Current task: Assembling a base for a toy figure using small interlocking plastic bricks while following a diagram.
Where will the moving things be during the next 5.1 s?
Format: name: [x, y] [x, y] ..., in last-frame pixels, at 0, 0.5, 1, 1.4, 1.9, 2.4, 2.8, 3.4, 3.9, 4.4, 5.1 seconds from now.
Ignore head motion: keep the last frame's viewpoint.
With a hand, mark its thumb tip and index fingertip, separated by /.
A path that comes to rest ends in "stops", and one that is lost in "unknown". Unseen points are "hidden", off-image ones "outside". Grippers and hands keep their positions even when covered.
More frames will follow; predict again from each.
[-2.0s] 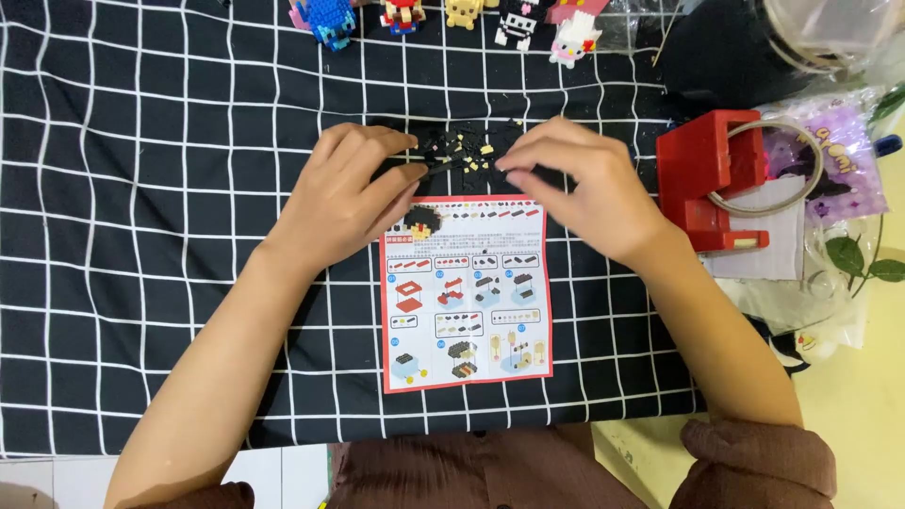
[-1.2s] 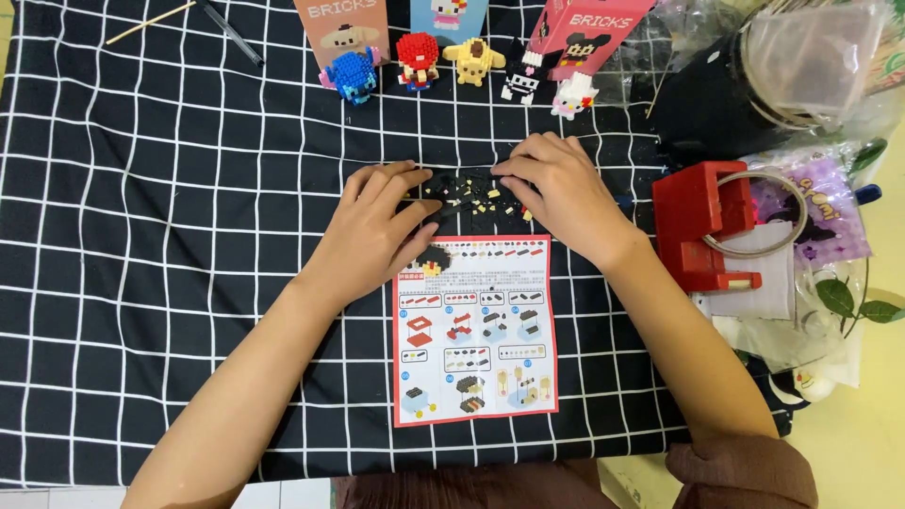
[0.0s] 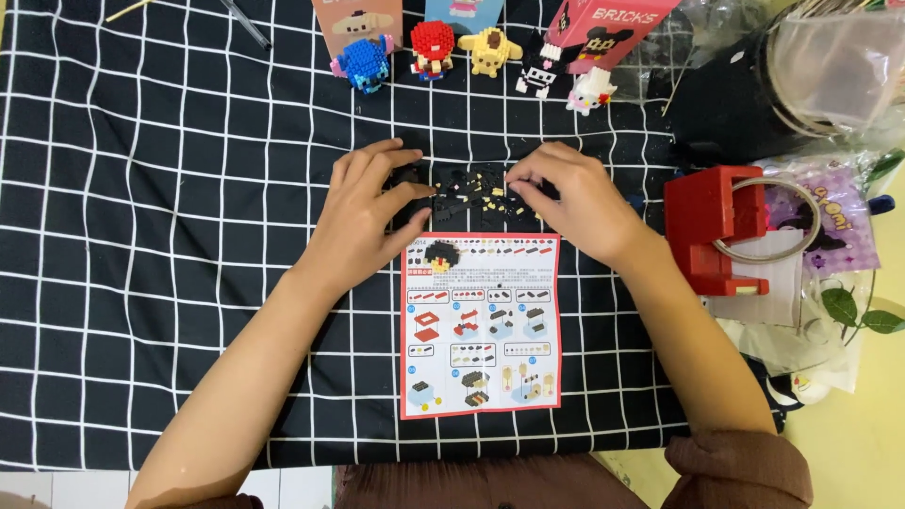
tiny black brick: [509, 185] [510, 239] [512, 269] [522, 275] stops
left hand: [429, 210]/[430, 197] [428, 207]/[428, 203] [455, 244]/[452, 223] [459, 262]/[454, 224] [460, 262]/[454, 229] [463, 259]/[451, 248] [459, 256]/[447, 244] [416, 207]/[420, 212] [417, 209]/[438, 222] [409, 206]/[433, 207] [402, 199]/[425, 202]
right hand: [519, 189]/[510, 186] [515, 245]/[501, 231] [519, 267]/[514, 269] [530, 275]/[525, 277] [527, 277]/[522, 276] [536, 230]/[534, 232] [521, 216]/[516, 220] [529, 201]/[524, 204] [545, 207]/[535, 212] [535, 199]/[526, 197] [518, 204]/[507, 205]

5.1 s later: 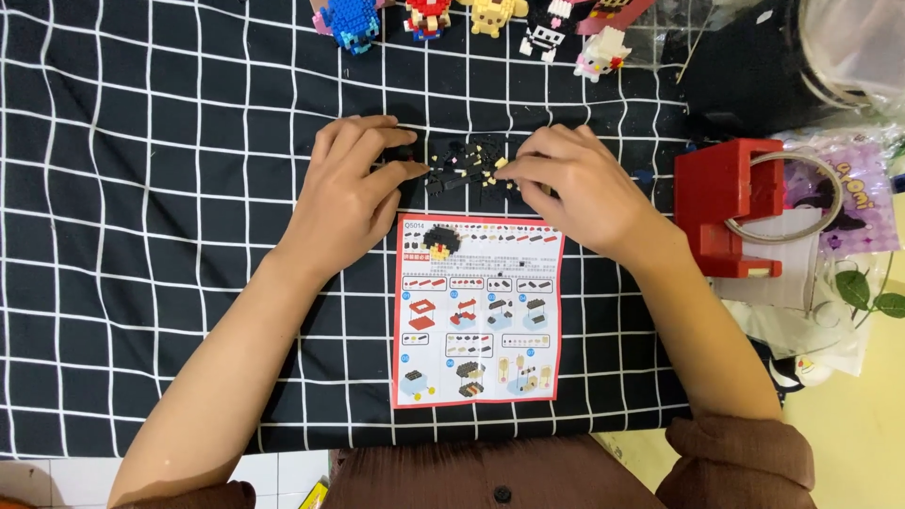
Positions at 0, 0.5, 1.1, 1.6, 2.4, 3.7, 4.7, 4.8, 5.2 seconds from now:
left hand: [394, 173]/[420, 177] [461, 269]/[450, 196] [458, 277]/[450, 195] [458, 279]/[450, 196] [456, 280]/[449, 198] [457, 274]/[454, 179] [457, 275]/[442, 176] [458, 268]/[441, 171] [449, 263]/[425, 163]
right hand: [520, 180]/[508, 180] [539, 186]/[524, 175] [547, 192]/[542, 193] [549, 194]/[541, 190] [559, 189]/[553, 189] [556, 182]/[558, 191] [534, 191]/[520, 182] [531, 186]/[513, 175] [522, 179]/[500, 165]

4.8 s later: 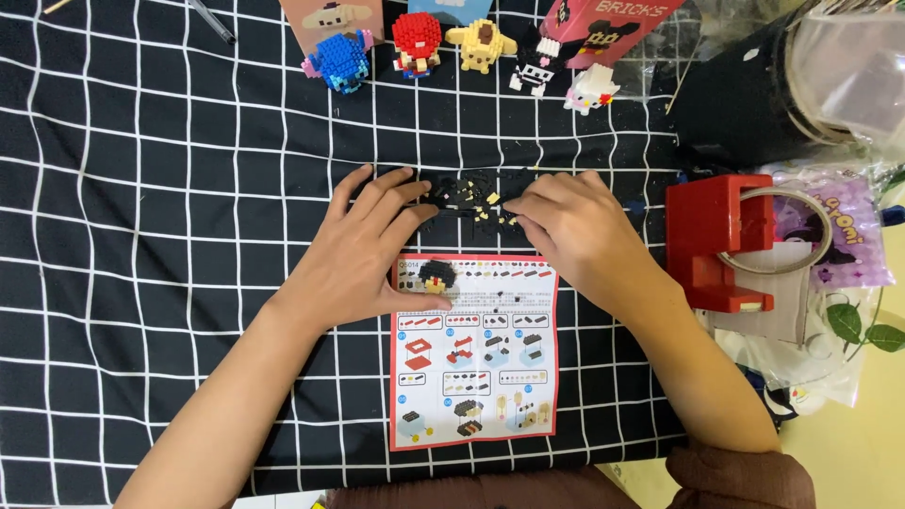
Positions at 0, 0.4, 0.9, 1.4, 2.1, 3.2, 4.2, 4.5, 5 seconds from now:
tiny black brick: hidden hidden hidden hidden [443, 201] [486, 303] [504, 301] stops
left hand: [455, 307]/[436, 210] [446, 302]/[420, 203] [445, 284]/[425, 226] [445, 277]/[439, 207] [434, 261]/[419, 208] [443, 294]/[432, 227] [446, 298]/[440, 244] [448, 305]/[440, 246] [451, 318]/[448, 248]
right hand: [526, 220]/[508, 209] [517, 213]/[495, 200] [509, 217]/[479, 198] [501, 216]/[462, 190] [444, 194]/[451, 199] [488, 310]/[489, 309] [508, 208]/[496, 204] [511, 212]/[502, 206] [546, 244]/[536, 237]

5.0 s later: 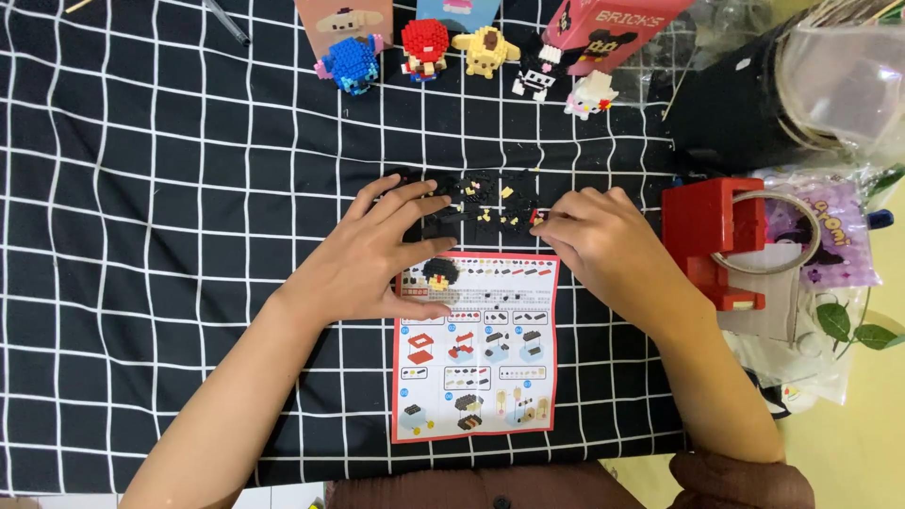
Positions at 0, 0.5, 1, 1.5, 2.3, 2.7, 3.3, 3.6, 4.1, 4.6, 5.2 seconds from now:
left hand: [454, 313]/[452, 246] [456, 297]/[466, 215] [457, 293]/[460, 219] [457, 290]/[460, 218] [455, 288]/[460, 218] [455, 287]/[460, 219] [455, 286]/[456, 226] [455, 287]/[454, 227] [451, 331]/[460, 252] [459, 335]/[464, 265] [459, 333]/[461, 265]
right hand: [546, 243]/[536, 237] [546, 239]/[519, 218] [544, 252]/[521, 231] [560, 226]/[538, 210] [555, 242]/[524, 230] [553, 246]/[520, 232] [562, 243]/[534, 231] [539, 198]/[522, 178] [528, 188]/[527, 192] [511, 311]/[502, 306] [532, 309]/[507, 287]

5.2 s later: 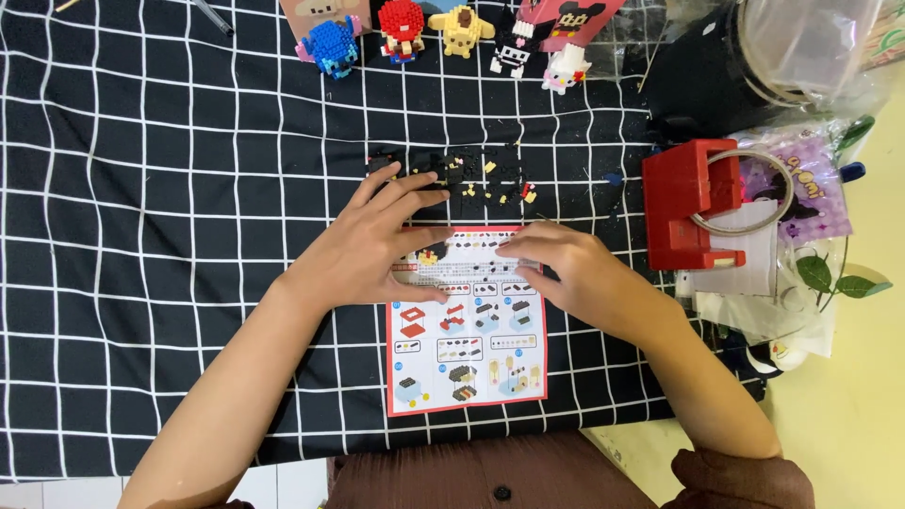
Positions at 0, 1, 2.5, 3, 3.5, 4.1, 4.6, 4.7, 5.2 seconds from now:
left hand: [450, 301]/[449, 235] [449, 299]/[449, 236] [451, 306]/[432, 230] [451, 304]/[430, 230] [453, 302]/[428, 230] [452, 298]/[434, 228] stops
right hand: [521, 276]/[496, 256] [486, 291]/[446, 295] [462, 161]/[457, 169] [467, 230]/[465, 233] [471, 285]/[467, 285] [530, 198]/[519, 192] [524, 206]/[511, 198] [525, 204]/[511, 198] [530, 198]/[518, 193]

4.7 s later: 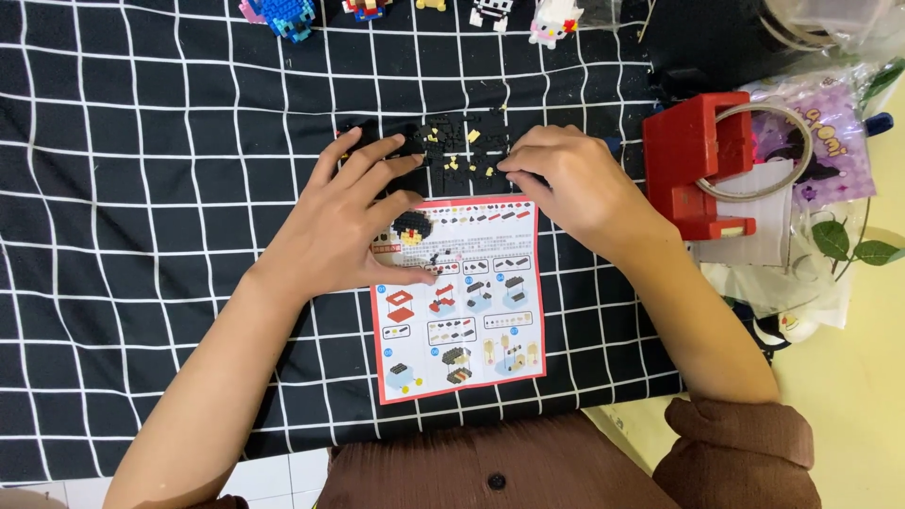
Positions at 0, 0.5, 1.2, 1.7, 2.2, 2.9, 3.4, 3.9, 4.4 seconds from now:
tiny cream brick: hidden hidden hidden hidden [454, 166] [447, 171] [452, 252] hidden hidden
right hand: [515, 176]/[500, 170] [520, 169]/[507, 164] [521, 160]/[511, 154] [525, 115]/[517, 116] [501, 124]/[499, 124] [448, 171]/[460, 170] [466, 250]/[461, 254] [471, 242]/[473, 248] [463, 241]/[462, 251]

